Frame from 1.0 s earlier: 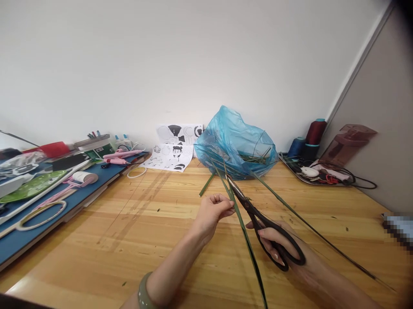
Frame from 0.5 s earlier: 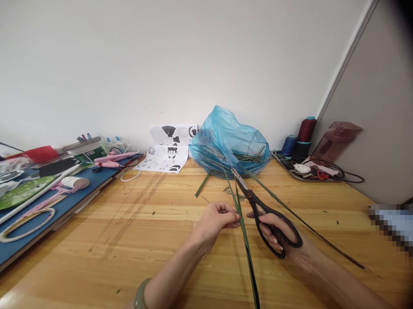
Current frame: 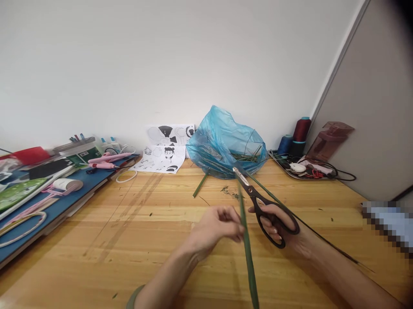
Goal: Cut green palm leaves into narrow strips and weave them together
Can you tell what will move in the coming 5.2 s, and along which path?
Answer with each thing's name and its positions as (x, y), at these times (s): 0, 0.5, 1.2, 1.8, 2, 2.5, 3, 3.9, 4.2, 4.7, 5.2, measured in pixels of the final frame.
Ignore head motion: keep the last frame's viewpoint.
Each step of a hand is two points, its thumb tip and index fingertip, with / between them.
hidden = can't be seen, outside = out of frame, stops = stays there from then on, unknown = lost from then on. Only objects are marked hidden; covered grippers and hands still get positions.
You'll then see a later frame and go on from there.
black-handled scissors: (257, 197) (255, 207) (248, 203) (240, 207) stops
green palm leaf strip: (247, 242) (228, 206) (235, 208) (249, 204) (251, 207) (248, 208) (259, 207) (241, 223) (244, 223) (243, 219) (239, 214)
left hand: (245, 232)/(239, 230) (215, 191)/(213, 193) (225, 197)/(222, 194) (244, 213)/(239, 219) (245, 214)/(241, 220) (246, 215)/(240, 220) (212, 192)/(212, 199) (234, 203)/(235, 208) (243, 212)/(241, 215) (242, 213)/(241, 218) (245, 216)/(243, 220)
right hand: (260, 206)/(255, 212) (248, 222)/(246, 211) (261, 216)/(254, 200) (243, 210)/(247, 219) (242, 212)/(246, 218) (249, 209)/(251, 221) (275, 196)/(273, 201) (245, 227)/(245, 233) (247, 219)/(246, 226) (257, 228)/(243, 221) (249, 225)/(243, 225)

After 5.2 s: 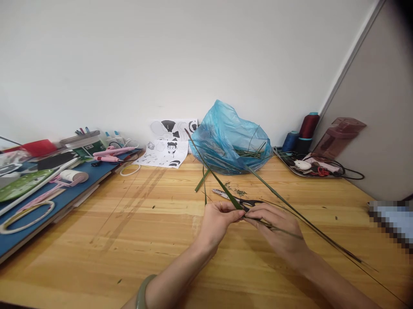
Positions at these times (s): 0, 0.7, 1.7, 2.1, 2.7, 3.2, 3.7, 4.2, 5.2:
green palm leaf strip: (241, 209) (243, 209) (244, 208) (247, 208) (250, 212) (250, 212) (245, 212) (247, 212) (242, 204)
left hand: (247, 212)/(245, 215) (248, 213)/(249, 208) (245, 213)/(245, 216) (247, 216)/(247, 213) (252, 219)/(249, 216) (250, 216)/(249, 218) (244, 212)/(244, 214) (249, 216)/(249, 220) (244, 210)/(243, 213)
right hand: (251, 220)/(246, 220) (246, 211)/(245, 207) (251, 218)/(250, 221) (248, 213)/(249, 220) (249, 213)/(248, 218) (249, 214)/(247, 217) (258, 219)/(249, 215) (263, 226)/(251, 222) (255, 207)/(261, 195)

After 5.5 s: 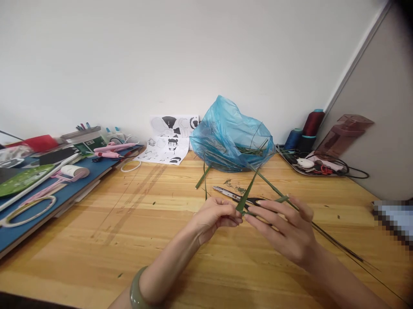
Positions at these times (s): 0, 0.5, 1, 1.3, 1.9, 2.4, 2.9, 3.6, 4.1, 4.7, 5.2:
green palm leaf strip: (241, 207) (246, 209) (246, 207) (246, 209) (249, 209) (249, 215) (250, 206) (250, 202) (243, 212) (245, 210) (248, 218)
left hand: (239, 214)/(241, 215) (242, 213)/(247, 219) (244, 210)/(249, 213) (245, 210)/(247, 213) (250, 211)/(247, 213) (245, 208)/(243, 214) (247, 208)/(248, 213) (242, 205)/(239, 210) (242, 217)/(242, 216) (243, 212)/(248, 216) (248, 220)/(250, 224)
right hand: (260, 218)/(249, 218) (252, 214)/(249, 215) (250, 208)/(251, 212) (250, 208)/(256, 214) (253, 210)/(253, 221) (261, 222)/(247, 218) (252, 209)/(249, 213) (267, 198)/(267, 210) (257, 220)/(251, 217) (252, 214)/(250, 217) (251, 217)/(253, 226)

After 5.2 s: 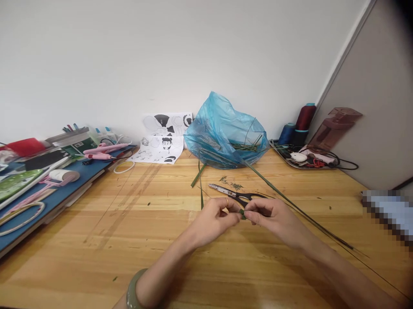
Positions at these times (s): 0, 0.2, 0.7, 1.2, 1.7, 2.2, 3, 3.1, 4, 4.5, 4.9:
black-handled scissors: (237, 195) (237, 195) (237, 195) (237, 195) (243, 199) (242, 199) (259, 197) (261, 197) (253, 208) stops
green palm leaf strip: (243, 214) (244, 213) (242, 212) (245, 221) (223, 181) (217, 175) (217, 176) (215, 176) (216, 176) stops
left hand: (242, 216)/(244, 220) (247, 217)/(246, 222) (241, 203)/(241, 216) (245, 224)/(247, 226) (223, 189)/(221, 191) (217, 184)/(215, 186) (216, 185)/(213, 186) (214, 184)/(212, 186) (215, 186)/(215, 187) stops
right hand: (246, 213)/(248, 221) (247, 210)/(250, 222) (245, 210)/(249, 223) (246, 217)/(251, 228) (257, 201)/(258, 200) (267, 207)/(257, 204) (271, 206)/(272, 206) (271, 210)/(271, 210) (259, 226)/(268, 222) (268, 220)/(274, 217) (266, 225)/(273, 220)

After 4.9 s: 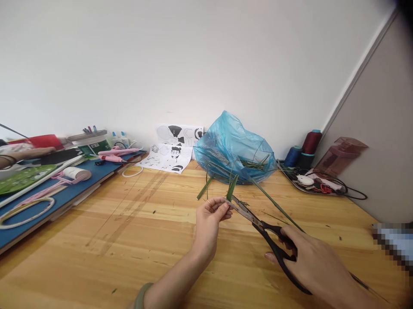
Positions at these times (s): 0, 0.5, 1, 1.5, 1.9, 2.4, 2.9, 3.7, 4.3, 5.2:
black-handled scissors: (263, 227) (254, 223) (255, 225) (275, 218) (271, 222) (274, 227) (270, 223) (265, 237) (261, 226) (266, 223)
green palm leaf strip: (230, 192) (237, 199) (238, 202) (233, 195) (245, 205) (250, 213) (229, 195) (229, 192) (234, 198) (236, 200)
left hand: (229, 202)/(229, 203) (235, 210)/(236, 210) (238, 212)/(238, 214) (231, 203)/(229, 202) (239, 210)/(239, 210) (240, 213)/(241, 217) (225, 200)/(224, 199) (224, 200)/(223, 199) (230, 204)/(230, 204) (232, 205)/(232, 208)
right hand: (274, 249)/(282, 244) (261, 243)/(271, 234) (258, 249)/(273, 245) (282, 234)/(289, 241) (278, 230)/(276, 221) (270, 216)/(265, 213) (298, 245)/(287, 235) (264, 248)/(275, 253) (268, 232)/(273, 247) (266, 236)/(280, 245)

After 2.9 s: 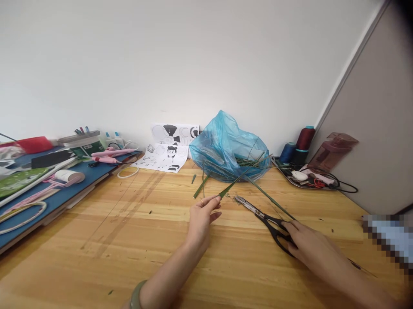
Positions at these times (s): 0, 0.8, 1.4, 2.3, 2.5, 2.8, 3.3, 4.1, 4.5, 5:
black-handled scissors: (266, 219) (260, 233) (255, 221) (261, 218) (262, 220) (259, 222) (257, 225) (264, 217) (256, 204) (256, 204)
green palm leaf strip: (225, 192) (224, 189) (229, 195) (231, 197) (230, 197) (228, 195) (232, 198) (245, 217) (247, 224) (247, 224)
left hand: (220, 197)/(220, 196) (220, 198)/(219, 197) (225, 201)/(225, 201) (228, 202)/(227, 205) (226, 201)/(226, 204) (225, 200)/(225, 201) (230, 203)/(230, 203) (241, 218)/(244, 218) (248, 228)/(248, 225) (249, 224)/(249, 228)
right hand: (292, 238)/(282, 230) (258, 243)/(269, 247) (262, 228)/(267, 241) (261, 231)/(274, 239) (261, 231)/(272, 243) (261, 234)/(260, 239) (257, 239)/(268, 247) (267, 222)/(258, 217) (264, 230)/(254, 229) (256, 227)/(251, 231)

